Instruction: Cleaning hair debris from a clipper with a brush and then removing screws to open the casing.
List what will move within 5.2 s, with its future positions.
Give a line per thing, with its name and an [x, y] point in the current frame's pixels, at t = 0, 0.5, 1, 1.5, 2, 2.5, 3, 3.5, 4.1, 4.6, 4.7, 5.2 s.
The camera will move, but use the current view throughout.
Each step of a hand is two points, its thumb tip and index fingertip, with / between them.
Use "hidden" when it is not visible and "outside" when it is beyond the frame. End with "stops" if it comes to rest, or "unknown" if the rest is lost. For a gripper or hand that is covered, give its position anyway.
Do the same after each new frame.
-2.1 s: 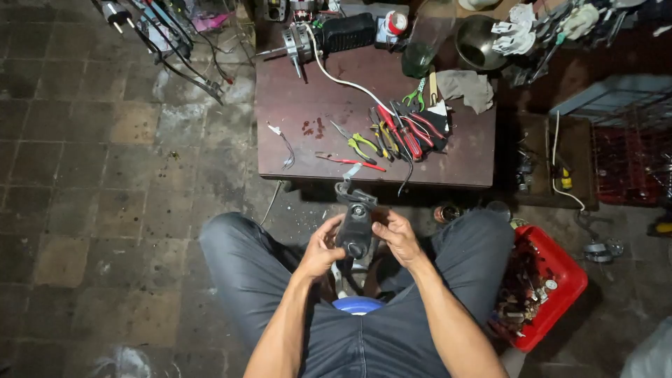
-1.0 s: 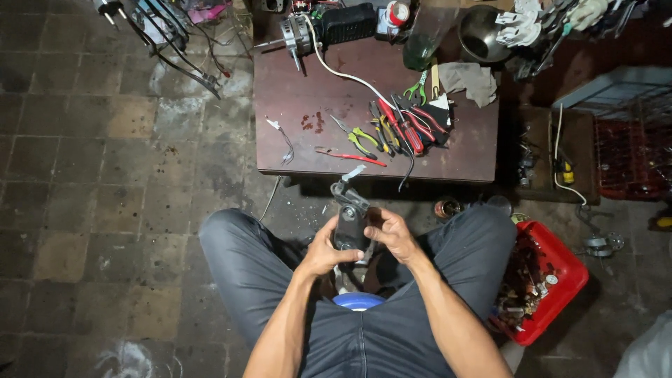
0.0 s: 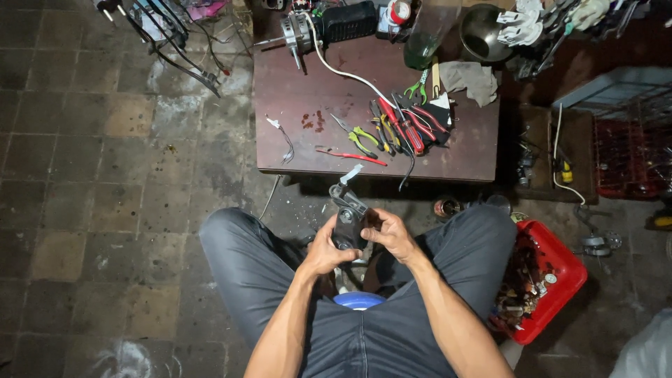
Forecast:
black plastic clipper-like housing: [349, 226] [347, 227] [347, 227] [347, 228] [344, 223] [354, 224] [358, 226] [362, 227] [319, 220] [326, 203] stops
left hand: [361, 256]/[354, 216] [357, 253]/[347, 213] [358, 255]/[348, 214] [358, 253]/[348, 215] [355, 247]/[334, 209] [345, 229]/[341, 209] [305, 212]/[344, 207] [321, 218]/[343, 208] [330, 218]/[319, 200] [345, 207]/[330, 197] [344, 205]/[330, 196] [342, 205]/[325, 197]
right hand: [355, 232]/[358, 217] [355, 232]/[357, 216] [357, 232]/[358, 215] [357, 232]/[358, 215] [355, 225]/[356, 216] [360, 225]/[358, 213] [375, 214]/[373, 215] [377, 217]/[370, 210] [393, 185]/[392, 192] [428, 122]/[435, 105] [428, 120]/[430, 114] [370, 154]/[371, 152]

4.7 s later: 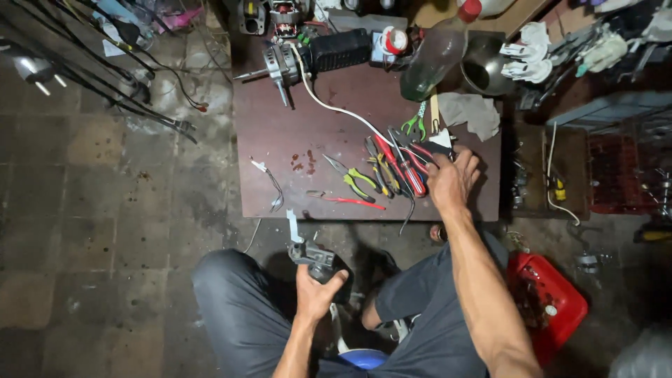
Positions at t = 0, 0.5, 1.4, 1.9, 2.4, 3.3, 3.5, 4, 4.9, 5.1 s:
black plastic clipper-like housing: [322, 266] [321, 270] [323, 265] [335, 269] [332, 270] [332, 274] [343, 298] [339, 272] stops
red toothbrush: [350, 201] [350, 201] [358, 266] [364, 264] [369, 252] [383, 275] [383, 268] [380, 291] [392, 257] [378, 279]
left hand: [344, 271]/[327, 258] [342, 273]/[321, 261] [334, 279]/[319, 251] [350, 287]/[333, 260] [340, 290]/[327, 265] [341, 297]/[337, 268] [348, 324]/[354, 289] [345, 297]/[335, 272] [359, 291]/[333, 263] [359, 291]/[331, 261]
right hand: [429, 165]/[431, 159] [369, 208]/[370, 206] [363, 276]/[353, 269] [376, 278]/[371, 271] [378, 266]/[379, 262] [395, 287]/[389, 281] [392, 276]/[390, 270] [391, 303]/[394, 310] [400, 276]/[398, 266] [382, 292]/[390, 292]

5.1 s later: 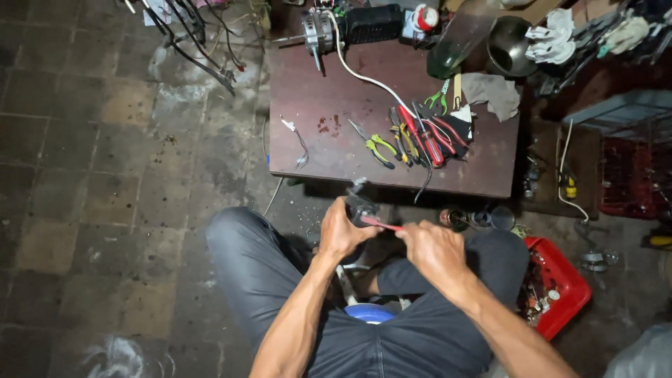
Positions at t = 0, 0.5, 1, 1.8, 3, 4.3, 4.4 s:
black plastic clipper-like housing: [360, 215] [354, 211] [361, 234] [367, 221] [369, 241] [376, 210] [387, 210]
red toothbrush: [395, 228] [383, 234] [380, 211] [383, 219] [410, 219] [402, 234] [399, 241]
left hand: [378, 234]/[353, 208] [366, 224]/[348, 206] [386, 234]/[361, 210] [382, 240]/[366, 210] [363, 259]/[371, 228] [382, 265]/[372, 204] [390, 264]/[374, 201]
right hand: [399, 234]/[406, 237] [388, 233]/[394, 254] [390, 217]/[389, 211] [394, 228]/[394, 228] [425, 215]/[425, 220] [417, 235]/[411, 237] [413, 242]/[404, 248]

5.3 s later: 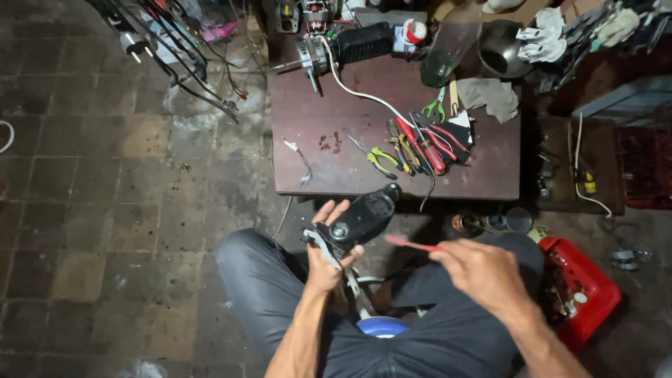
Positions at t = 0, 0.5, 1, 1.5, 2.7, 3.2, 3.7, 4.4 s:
black plastic clipper-like housing: [357, 220] [363, 235] [365, 236] [369, 239] [353, 243] [359, 248] [351, 237] [345, 232]
red toothbrush: [421, 247] [414, 246] [404, 251] [400, 257] [388, 275] [411, 257] [410, 245] [383, 252]
left hand: [361, 250]/[332, 204] [368, 255]/[371, 222] [386, 249]/[372, 219] [379, 266]/[364, 222] [324, 235]/[334, 216] [330, 233]/[333, 206] [307, 212]/[329, 207] [306, 206]/[312, 212]
right hand: [436, 257]/[437, 250] [424, 255]/[434, 254] [418, 256]/[434, 274] [416, 268]/[410, 266] [399, 284]/[395, 277] [423, 266]/[421, 258] [420, 254]/[418, 246] [399, 265]/[398, 254]

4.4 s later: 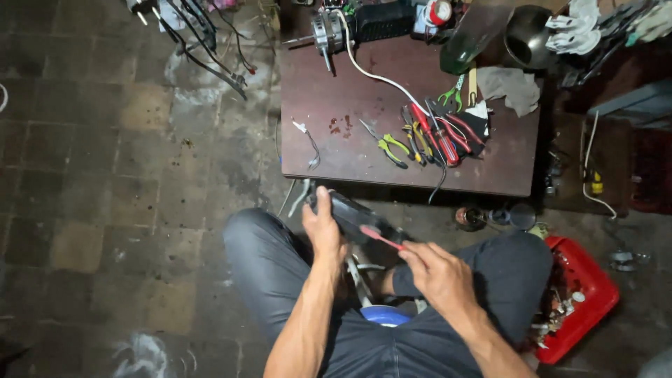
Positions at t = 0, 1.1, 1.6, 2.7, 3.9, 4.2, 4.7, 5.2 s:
black plastic clipper-like housing: [355, 220] [357, 239] [353, 236] [364, 246] [369, 251] [372, 251] [364, 260] [362, 250]
red toothbrush: [394, 244] [398, 251] [407, 251] [420, 227] [390, 226] [392, 230] [393, 210] [380, 202]
left hand: [316, 193]/[321, 199] [311, 203]/[349, 198] [304, 202]/[339, 197] [314, 207]/[360, 203] [345, 191]/[368, 206] [358, 193]/[373, 202] [344, 193]/[364, 209] [320, 185]/[369, 196]
right hand: [410, 258]/[409, 246] [409, 255]/[408, 256] [416, 257]/[430, 270] [437, 237]/[433, 235] [397, 232]/[404, 233] [401, 236]/[414, 236] [402, 210]/[403, 207] [393, 206]/[390, 203]

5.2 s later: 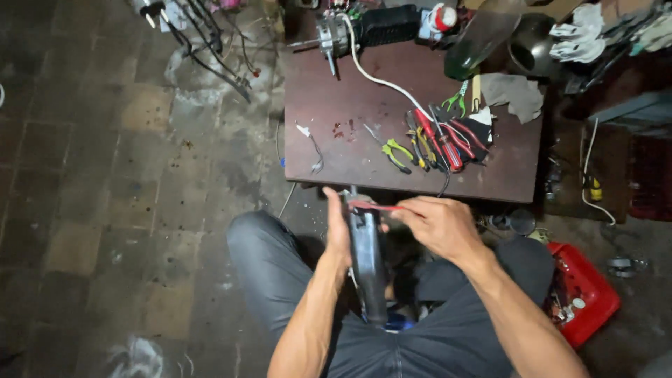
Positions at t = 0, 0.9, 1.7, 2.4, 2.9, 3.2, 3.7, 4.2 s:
black plastic clipper-like housing: [366, 256] [368, 265] [378, 255] [381, 256] [375, 248] [368, 227] [344, 221] [335, 221]
red toothbrush: [385, 208] [438, 193] [400, 209] [412, 209] [414, 209] [402, 217] [404, 257] [432, 234]
left hand: [325, 190]/[374, 202] [383, 234]/[363, 216] [398, 230]/[370, 204] [400, 235]/[373, 204] [396, 225]/[362, 192] [386, 221]/[351, 188] [347, 192]/[323, 193] [330, 190]/[312, 197]
right hand: [399, 212]/[395, 209] [451, 199]/[456, 201] [413, 211]/[416, 213] [422, 211]/[423, 212] [422, 213]/[423, 213] [412, 222]/[415, 225] [416, 259]/[419, 260] [442, 243]/[440, 244]

